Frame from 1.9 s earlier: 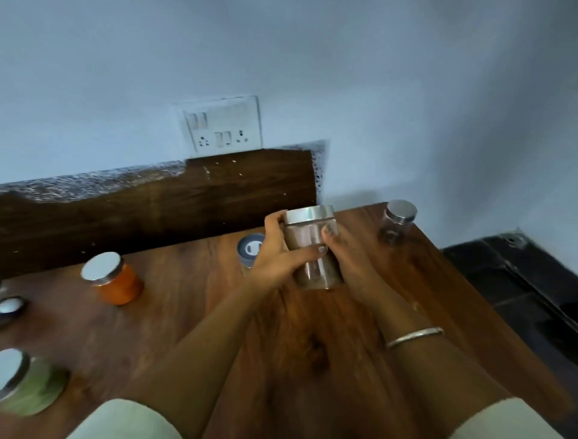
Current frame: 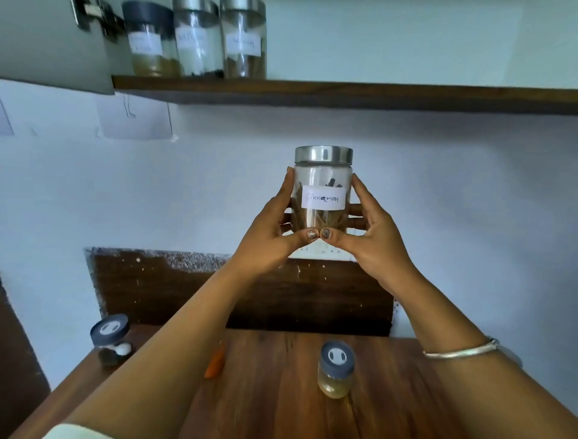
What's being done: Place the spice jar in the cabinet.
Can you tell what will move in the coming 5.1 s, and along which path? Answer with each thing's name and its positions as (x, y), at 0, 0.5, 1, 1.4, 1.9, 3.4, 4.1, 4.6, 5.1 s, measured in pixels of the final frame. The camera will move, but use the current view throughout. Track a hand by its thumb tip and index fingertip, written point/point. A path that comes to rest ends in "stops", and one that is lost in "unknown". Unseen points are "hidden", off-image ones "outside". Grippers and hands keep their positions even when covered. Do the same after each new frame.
cinnamon jar with steel lid: (322, 190) (315, 27) (291, 19) (284, 28) (281, 33) hidden hidden hidden hidden
right hand: (319, 227)/(350, 171) (307, 94)/(347, 29) (292, 70)/(317, 37) (290, 69)/(308, 73) (289, 77)/(316, 62) (424, 311)/(439, 266) (482, 374)/(496, 336) (489, 373)/(496, 345) (488, 358)/(501, 344)

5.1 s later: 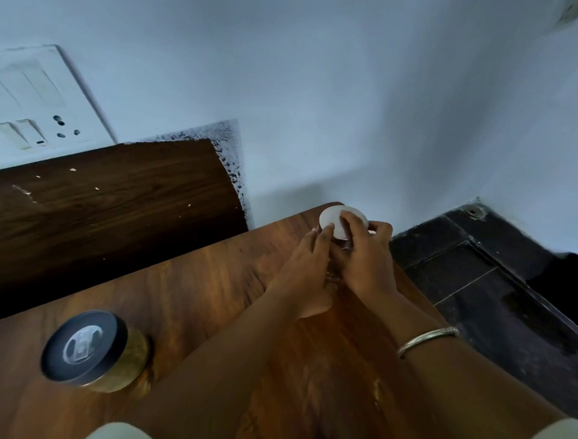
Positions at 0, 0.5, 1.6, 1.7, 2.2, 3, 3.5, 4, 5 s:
cloves jar with steel lid: (340, 237) (246, 230) hidden hidden hidden hidden hidden hidden hidden
left hand: (338, 281)/(333, 216) (300, 282)/(231, 174) unknown
right hand: (327, 238)/(343, 210) (232, 209)/(265, 169) unknown

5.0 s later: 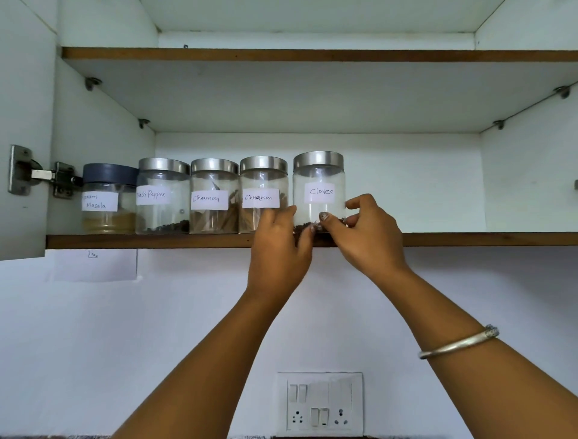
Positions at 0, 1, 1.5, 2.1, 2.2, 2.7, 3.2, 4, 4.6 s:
left hand: (311, 223)/(293, 202) (326, 305)/(319, 256) outside outside outside outside outside outside outside
right hand: (322, 212)/(346, 201) (322, 293)/(337, 245) outside/(370, 437) outside outside outside outside outside outside

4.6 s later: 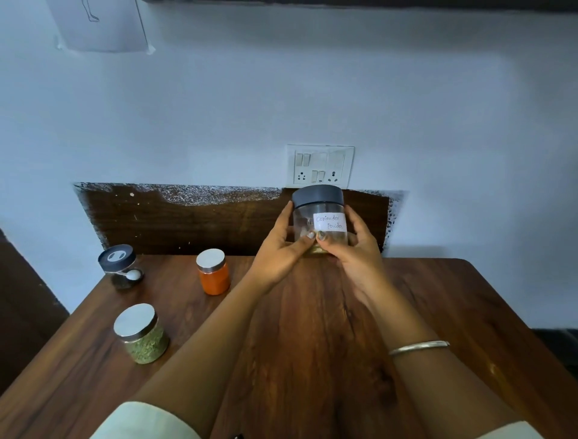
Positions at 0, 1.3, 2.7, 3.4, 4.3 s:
coriander powder jar with dark lid: (320, 220) outside outside stops
left hand: (311, 235)/(291, 202) outside outside (204, 169)/(206, 116) (135, 350)/(121, 312)
right hand: (313, 241)/(340, 207) outside outside (204, 159)/(209, 108) (128, 341)/(139, 304)

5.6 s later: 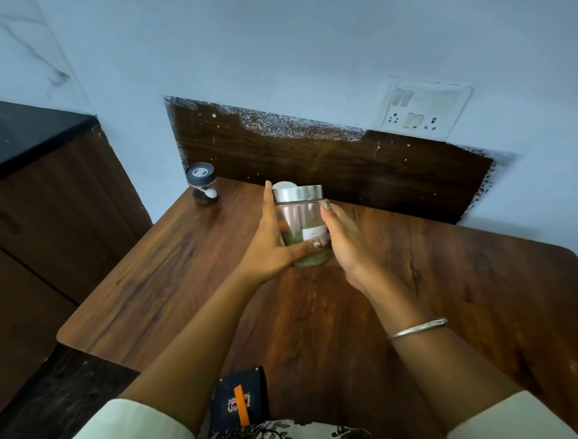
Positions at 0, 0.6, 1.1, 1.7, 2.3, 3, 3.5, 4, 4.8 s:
green fennel jar with steel lid: (303, 225) (347, 208) (457, 156) outside outside outside outside stops
left hand: (316, 243)/(269, 182) (344, 249)/(312, 176) (448, 204)/(419, 108) outside outside outside outside (316, 119)/(321, 75) (277, 213)/(275, 178)
right hand: (323, 203)/(308, 200) (346, 233)/(364, 185) (438, 202)/(480, 127) outside outside outside outside (313, 108)/(323, 78) (280, 207)/(298, 182)

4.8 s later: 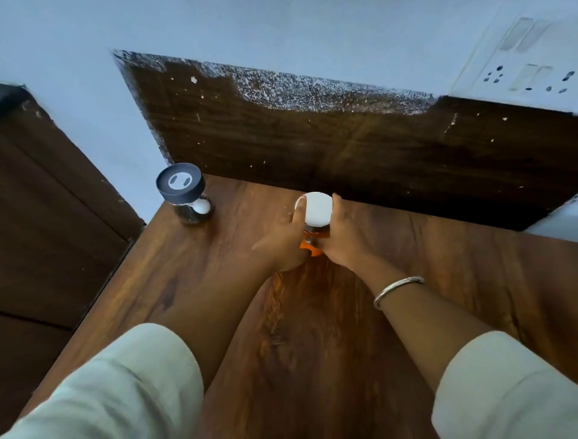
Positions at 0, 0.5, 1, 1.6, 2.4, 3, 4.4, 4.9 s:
red chilli powder jar with steel lid: (315, 224) (355, 223) (553, 289) outside outside hidden hidden hidden
left hand: (306, 247)/(300, 190) (360, 252)/(322, 173) (558, 297)/(463, 182) outside outside unknown
right hand: (310, 235)/(334, 192) (331, 221)/(377, 186) outside/(500, 228) outside outside unknown

